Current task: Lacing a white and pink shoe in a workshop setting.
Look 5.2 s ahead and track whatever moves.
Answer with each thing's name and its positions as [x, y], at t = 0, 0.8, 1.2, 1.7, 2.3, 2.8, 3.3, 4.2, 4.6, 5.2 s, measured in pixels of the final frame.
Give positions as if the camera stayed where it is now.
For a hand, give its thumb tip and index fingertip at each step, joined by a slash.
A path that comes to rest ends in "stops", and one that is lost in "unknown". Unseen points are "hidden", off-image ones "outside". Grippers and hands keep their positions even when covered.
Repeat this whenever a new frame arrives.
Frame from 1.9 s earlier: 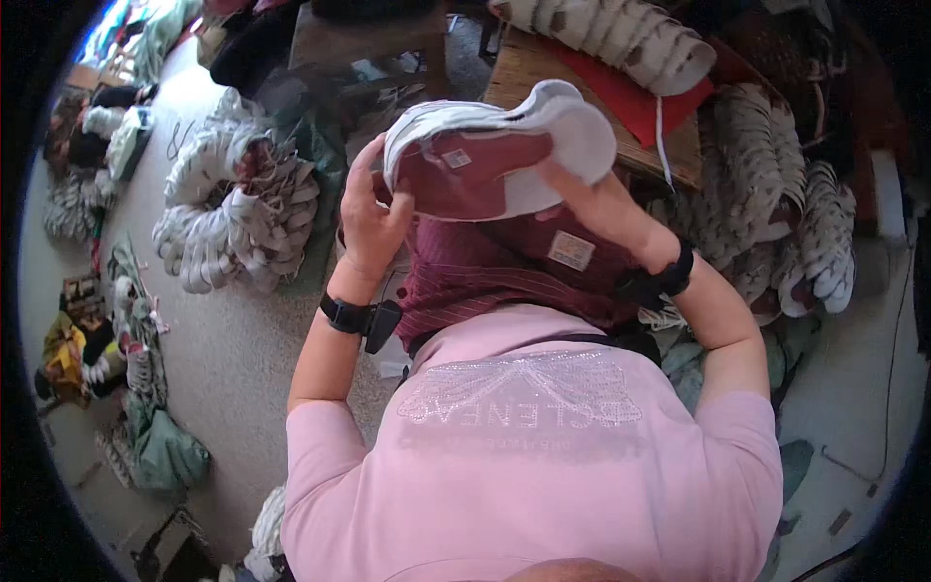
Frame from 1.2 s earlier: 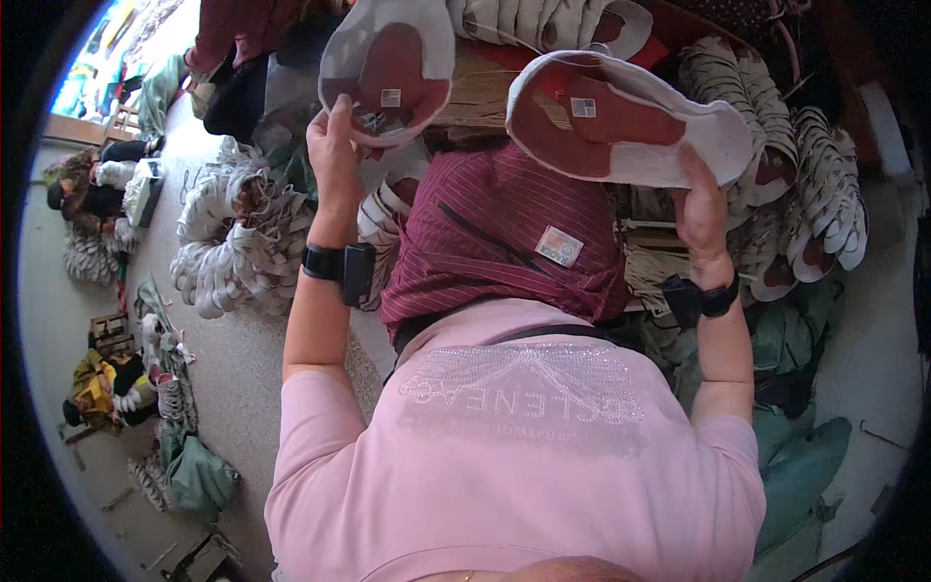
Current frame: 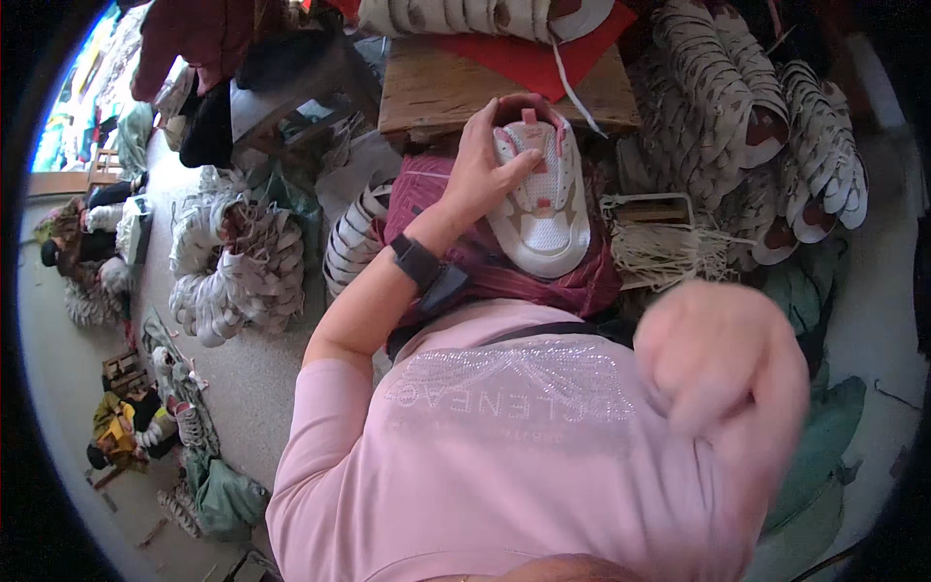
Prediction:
white flat shoelace: hidden hidden hidden hidden hidden hidden hidden hidden [642, 226] [679, 216]
left hand: [532, 160]/[503, 102] [529, 162]/[493, 109] [523, 163]/[491, 108] [530, 168]/[512, 117] [379, 63]/[414, 36] [209, 402]/[174, 313] [403, 146]/[370, 92] [509, 161]/[491, 122] [540, 162]/[542, 119] [591, 214]/[598, 203]

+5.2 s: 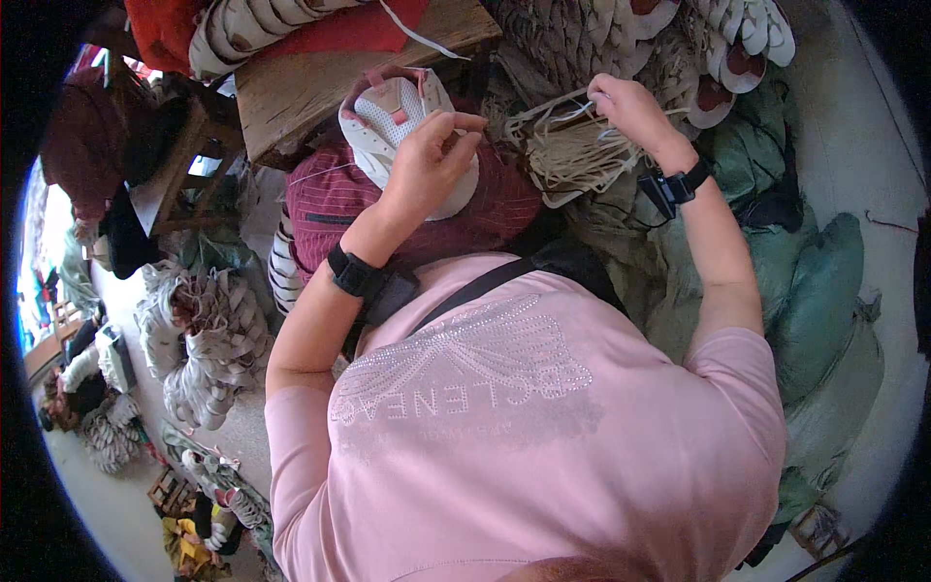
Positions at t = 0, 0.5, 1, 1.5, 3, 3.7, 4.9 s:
white flat shoelace: [585, 105] [580, 107] [583, 112] [554, 105] hidden [502, 108] [447, 168]
left hand: [477, 142]/[481, 128] [471, 138]/[478, 128] [472, 140]/[478, 132] [502, 141]/[504, 106] [439, 194]/[441, 182] [452, 163]/[458, 142] [437, 175]/[442, 185]
right hand: [594, 98]/[591, 91] [607, 96]/[601, 92] [605, 95]/[606, 94] [575, 82]/[573, 88] [586, 112]/[589, 109] [528, 67]/[503, 67] [458, 170]/[448, 163]

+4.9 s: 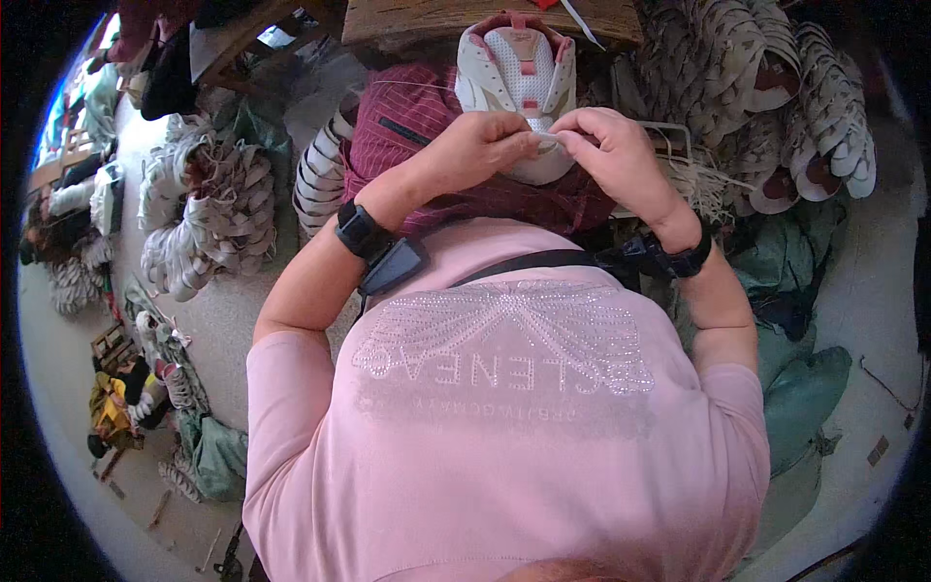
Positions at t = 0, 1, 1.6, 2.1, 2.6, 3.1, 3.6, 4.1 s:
white flat shoelace: [547, 137] [578, 129] [563, 114] [559, 112] [563, 114] [560, 108] stops
left hand: [536, 139]/[532, 150] [516, 122]/[530, 103] [521, 125]/[533, 102] stops
right hand: [559, 144]/[551, 133] [574, 130]/[584, 122] [564, 117]/[564, 107] [549, 115]/[555, 106] [551, 112]/[556, 108] [544, 110]/[544, 109] [551, 113]/[557, 104] [543, 105]/[550, 94]

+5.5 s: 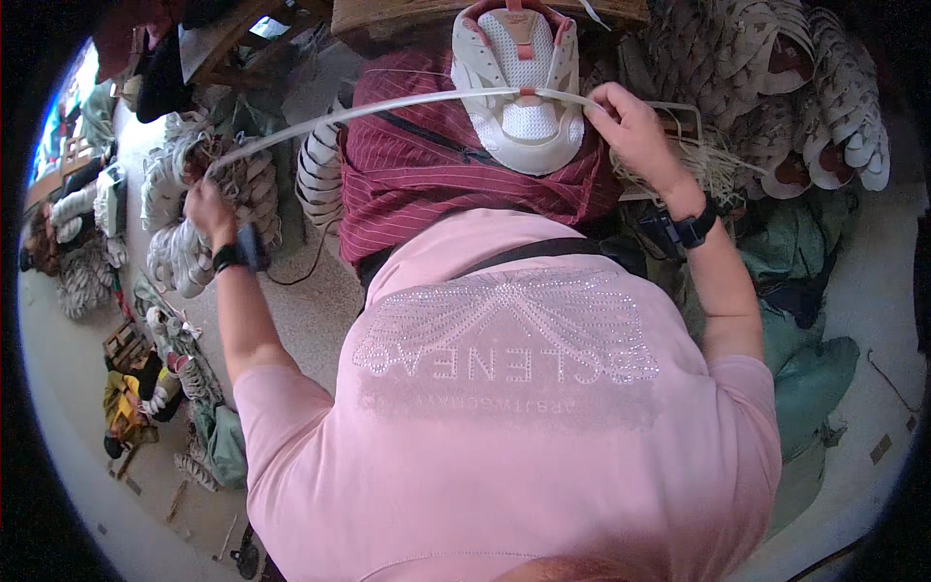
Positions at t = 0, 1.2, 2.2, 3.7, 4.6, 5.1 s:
white flat shoelace: [422, 99] [511, 92] [516, 93] [502, 110] [557, 95] [517, 79]
left hand: [204, 179]/[206, 182] [220, 201]/[227, 193] [496, 101]/[487, 112] [498, 96]/[516, 77] [555, 62]/[554, 50] [534, 43]/[535, 33]
right hand: [589, 113]/[588, 106] [757, 210]/[753, 206] [562, 98]/[566, 102] [571, 97]/[555, 72] [570, 96]/[573, 82] [565, 92]/[571, 78]

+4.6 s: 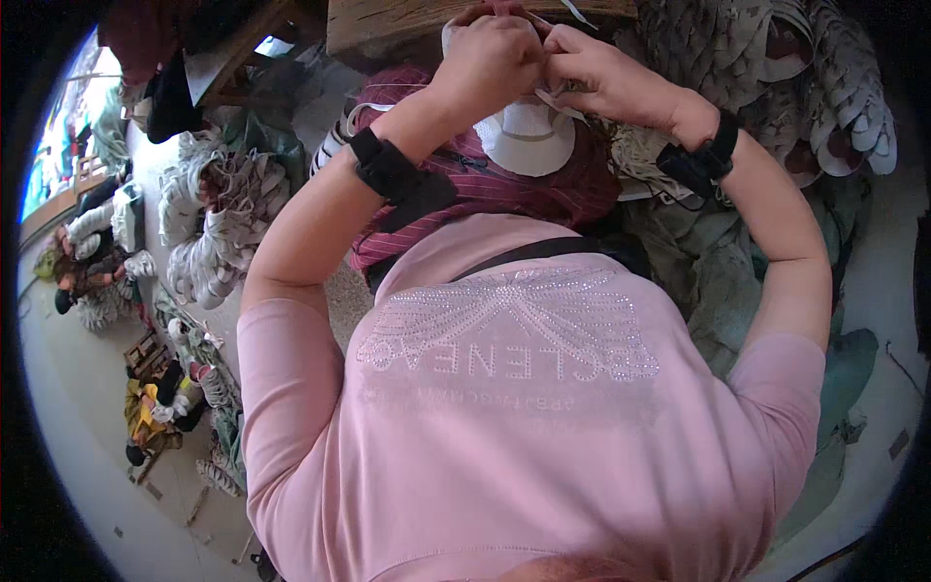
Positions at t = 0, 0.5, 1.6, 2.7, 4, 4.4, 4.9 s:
white and pink shoe upper: [524, 105] [521, 96] [513, 99] hidden [502, 87] stops
white flat shoelace: [547, 99] [506, 87] [502, 69] [645, 25] [506, 39] [481, 52] [486, 56]
left hand: [542, 66]/[540, 54] [519, 50]/[520, 39] [495, 70]/[482, 43] [564, 108]/[587, 126] outside outside outside
right hand: [560, 99]/[561, 84] [554, 96]/[559, 81] [515, 61]/[502, 48] unknown

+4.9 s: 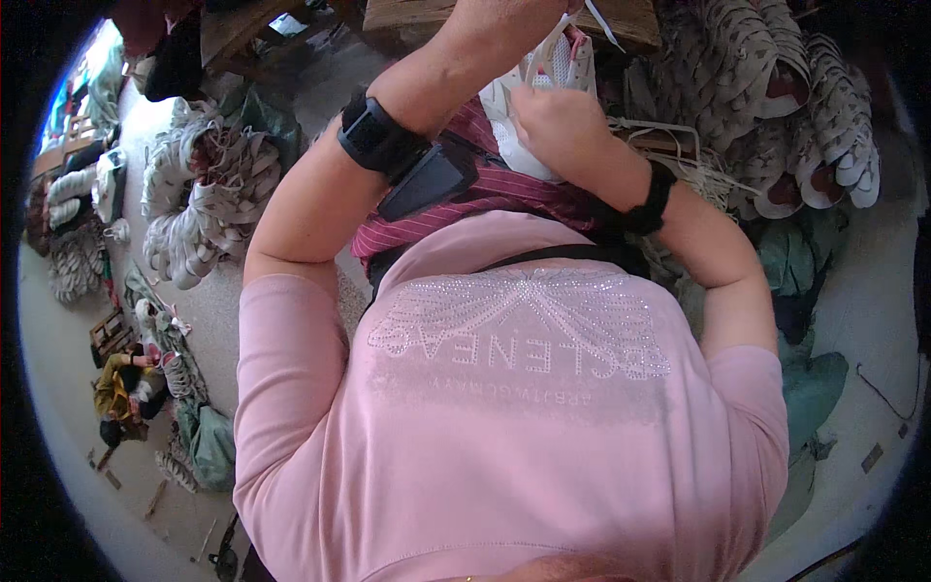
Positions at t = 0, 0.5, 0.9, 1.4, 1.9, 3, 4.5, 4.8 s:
white flat shoelace: [550, 55] [587, 46] [544, 28] [507, 29] [513, 24] [540, 85] [538, 97] [540, 96]
left hand: outside outside outside outside outside [193, 145]/[194, 136] [510, 96]/[506, 112] [521, 95]/[504, 106]
right hand: [519, 112]/[525, 108] [515, 132]/[515, 128] [531, 132]/[534, 121] [515, 121]/[507, 103] [534, 112]/[526, 98] [879, 161]/[886, 147] [574, 89]/[582, 83] [567, 95]/[573, 88]

